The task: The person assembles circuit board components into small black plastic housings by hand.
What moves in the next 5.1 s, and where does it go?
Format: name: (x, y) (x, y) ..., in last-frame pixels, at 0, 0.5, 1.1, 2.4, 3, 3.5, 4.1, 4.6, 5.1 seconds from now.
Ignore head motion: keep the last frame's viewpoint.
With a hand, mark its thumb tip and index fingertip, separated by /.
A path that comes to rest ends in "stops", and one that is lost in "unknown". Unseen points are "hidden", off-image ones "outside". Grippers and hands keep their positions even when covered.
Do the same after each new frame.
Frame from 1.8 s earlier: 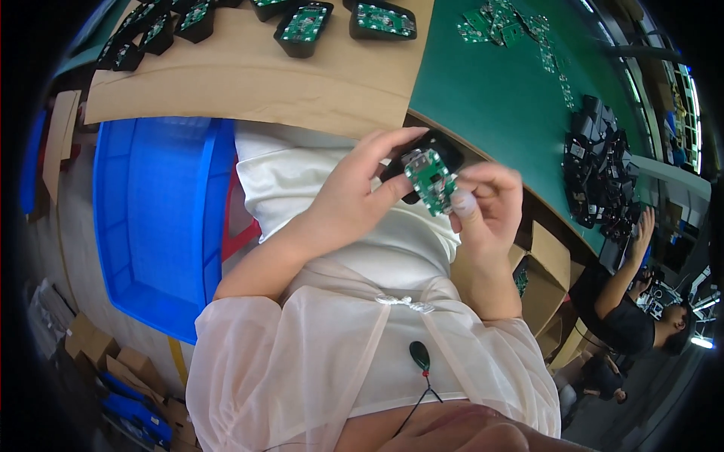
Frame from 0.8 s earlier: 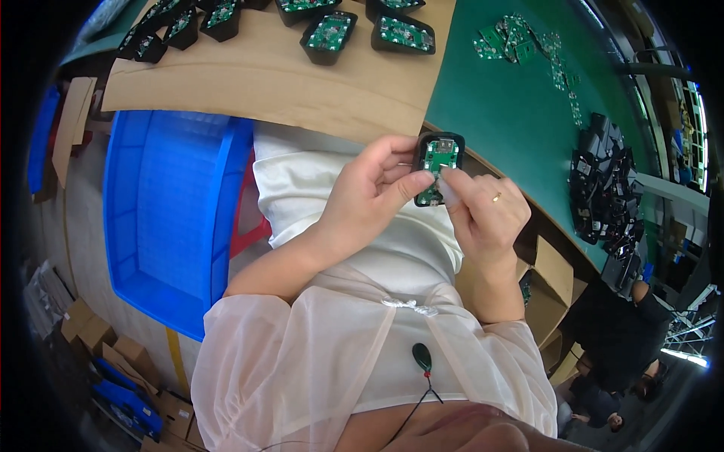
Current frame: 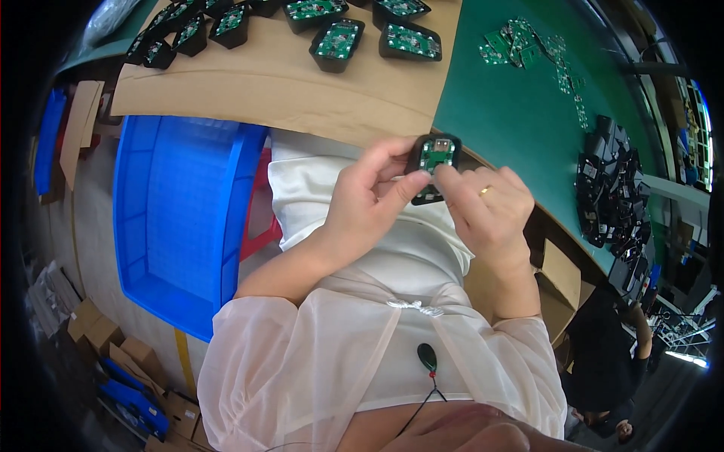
black plastic housing: (433, 167) (418, 163) (287, 40) stops
green circuit board: (434, 165) (422, 161) (288, 36) stops
black plastic housing: hidden hidden hidden (480, 171) (442, 153) (452, 161) (458, 154) (459, 161) (457, 169)
green circuit board: hidden hidden hidden hidden hidden (538, 88) (466, 191) (472, 171) (457, 171)
left hand: (422, 176)/(421, 145) (411, 171)/(406, 135) (259, 33)/(255, 31) (475, 177)/(483, 134) (430, 172)/(436, 125) (442, 171)/(449, 135) (447, 166)/(453, 136) (451, 169)/(458, 140) (456, 169)/(456, 143)
right hand: (451, 190)/(444, 171) (418, 182)/(433, 136) (502, 131)/(500, 110) (494, 140)/(498, 126) (513, 62)/(533, 45) (547, 105)/(555, 98) (484, 218)/(506, 206) (488, 204)/(508, 191) (475, 198)/(495, 175)

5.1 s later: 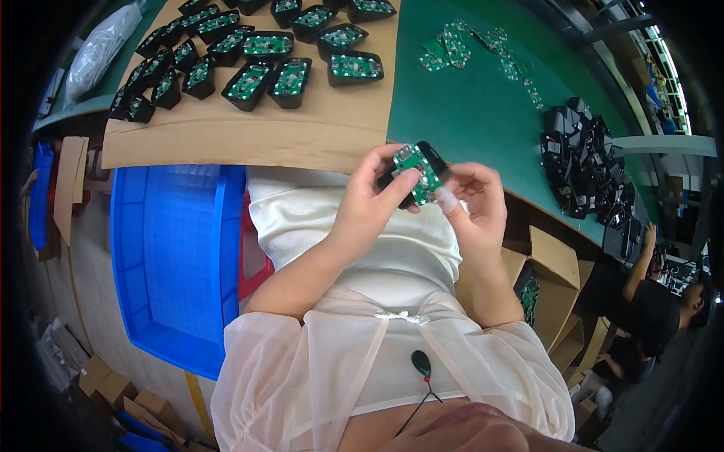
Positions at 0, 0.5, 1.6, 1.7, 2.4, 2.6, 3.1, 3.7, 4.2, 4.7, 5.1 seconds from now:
black plastic housing: (416, 172) (405, 184) (403, 172) (404, 173) (404, 175) (402, 178) (401, 172) (417, 180) (411, 170) (410, 185) (398, 181)
green circuit board: (417, 174) (416, 187) (414, 173) (415, 174) (417, 169) (415, 171) (413, 168) (426, 175) (424, 176) (400, 221) (400, 211)
left hand: (414, 172)/(412, 149) (405, 188)/(416, 170) (415, 176)/(410, 147) (414, 178)/(405, 145) (416, 180)/(411, 146) (415, 182)/(411, 147) (413, 178)/(409, 146) (422, 185)/(421, 154) (413, 185)/(406, 146) (415, 196)/(411, 167) (403, 187)/(392, 170)
right hand: (439, 195)/(453, 169) (435, 187)/(442, 182) (437, 193)/(439, 183) (436, 190)/(440, 181) (436, 196)/(438, 180) (440, 197)/(437, 180) (437, 192)/(432, 171) (430, 188)/(433, 167) (439, 180)/(449, 150) (413, 234)/(411, 218) (430, 225)/(411, 209)

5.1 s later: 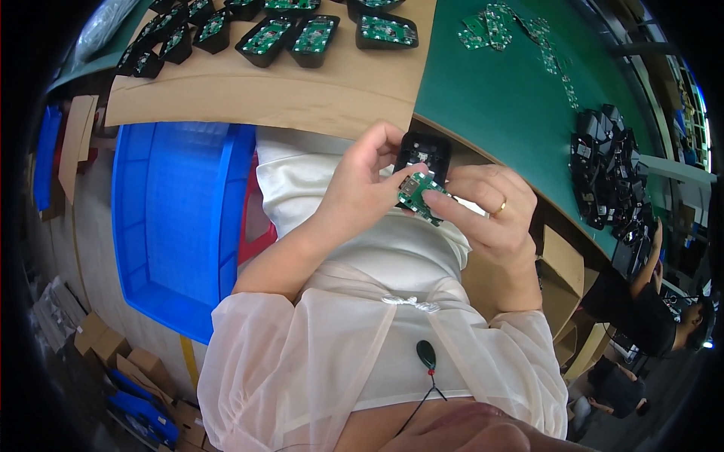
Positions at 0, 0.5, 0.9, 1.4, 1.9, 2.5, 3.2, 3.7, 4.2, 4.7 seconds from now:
black plastic housing: (423, 160) (432, 157) (433, 157) (432, 156) (430, 149) (274, 90) (218, 65) stops
green circuit board: (422, 194) (445, 158) (437, 155) (434, 154) (429, 149) (276, 88) (215, 61) stops
black plastic housing: hidden hidden hidden hidden hidden hidden (598, 127) (566, 100) (448, 158) (440, 184)
left hand: (426, 168)/(416, 148) (427, 169)/(425, 133) (436, 179)/(424, 135) (430, 175)/(418, 130) (420, 158)/(411, 117) (269, 84)/(259, 80) (169, 79)/(165, 77) (369, 136)/(370, 104) (441, 157)/(452, 125) (427, 190)/(441, 153)
right hand: (450, 212)/(433, 194) (459, 169)/(460, 154) (452, 175)/(449, 153) (453, 174)/(448, 155) (433, 175)/(455, 131) (432, 160)/(432, 122) (595, 120)/(607, 117) (563, 116)/(572, 113) (491, 157)/(506, 140) (517, 47)/(517, 26)

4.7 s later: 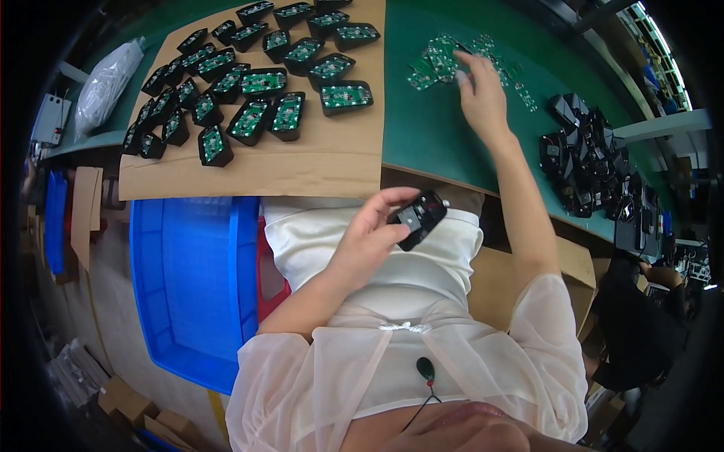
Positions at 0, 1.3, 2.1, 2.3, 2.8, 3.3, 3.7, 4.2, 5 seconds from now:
black plastic housing: (417, 219) (402, 199) (418, 185) (413, 188) (382, 192) (401, 198) (391, 197) stops
green circuit board: hidden (420, 176) (431, 179) (427, 182) (398, 187) (412, 191) (414, 199) (410, 197) (410, 194)
left hand: (407, 227)/(414, 191) (401, 184)/(400, 168) (425, 186)/(416, 167) (424, 194)/(417, 172) (393, 191)/(398, 179) (410, 194)/(408, 185) (411, 194)/(408, 190) (402, 200)/(395, 172) (401, 201)/(395, 171)
right hand: (462, 73)/(456, 54) (443, 190)/(450, 173) (444, 186)/(452, 159) (435, 189)/(431, 174) (421, 184)/(423, 178) (433, 198)/(432, 190) (423, 196)/(423, 185) (431, 207)/(429, 198) (432, 208)/(424, 197)

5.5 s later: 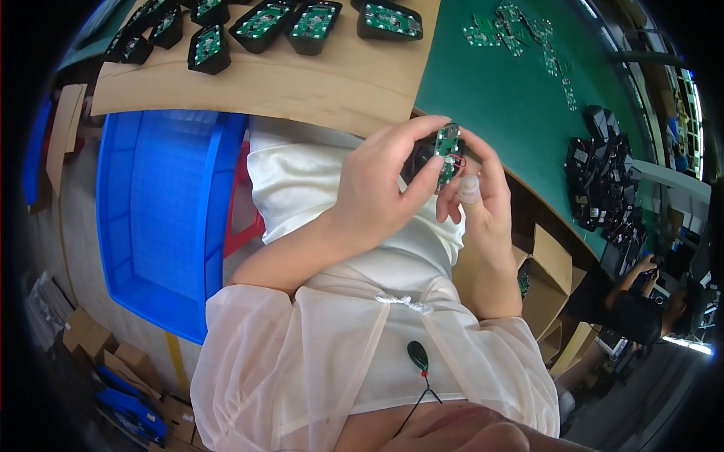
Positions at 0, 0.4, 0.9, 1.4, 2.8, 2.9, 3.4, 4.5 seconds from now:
black plastic housing: (428, 157) (431, 162) (435, 155) (418, 150) (422, 157) (422, 164) (426, 160) (373, 56)
green circuit board: (448, 155) (450, 157) (444, 149) (442, 152) (426, 186) (440, 168) (433, 157) (374, 54)
left hand: (437, 161)/(436, 125) (438, 163)/(444, 123) (436, 163)/(442, 127) (414, 160)/(414, 117) (420, 162)/(407, 139) (421, 162)/(410, 140) (427, 168)/(413, 134) (340, 54)/(332, 31)
right hand: (466, 176)/(462, 128) (475, 167)/(456, 140) (446, 151)/(448, 129) (456, 158)/(457, 123) (437, 199)/(435, 185) (443, 184)/(451, 167) (440, 171)/(439, 157) (544, 103)/(547, 91)

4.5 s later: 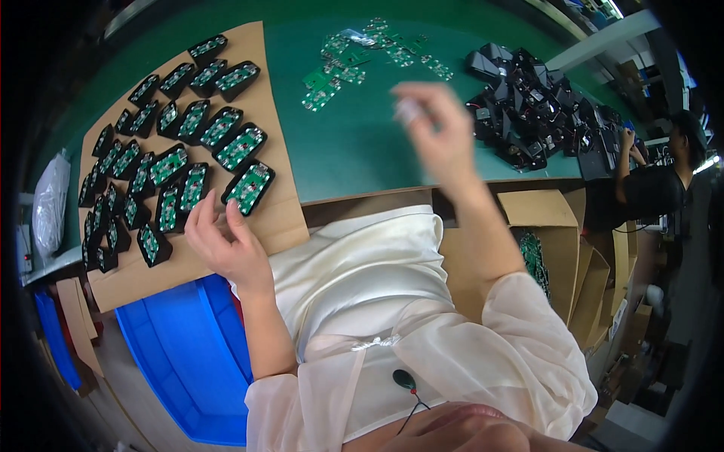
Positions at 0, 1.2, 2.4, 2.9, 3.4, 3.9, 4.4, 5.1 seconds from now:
green circuit board: hidden hidden (417, 152) (389, 226) (382, 218) (371, 225) (369, 217) (362, 221)
left hand: (229, 201)/(212, 189) (358, 231)/(353, 203) (350, 215)/(358, 204) (346, 210)/(361, 211) (346, 214)/(357, 213) (345, 211)/(355, 211) (358, 222)/(356, 202) (360, 226)/(346, 197)
right hand: (405, 107)/(400, 94) (354, 153)/(346, 138) (426, 158)/(423, 136) (403, 230)/(406, 201) (399, 221)/(399, 201) (388, 223)/(385, 212) (384, 218)/(392, 198) (381, 219)/(379, 209)

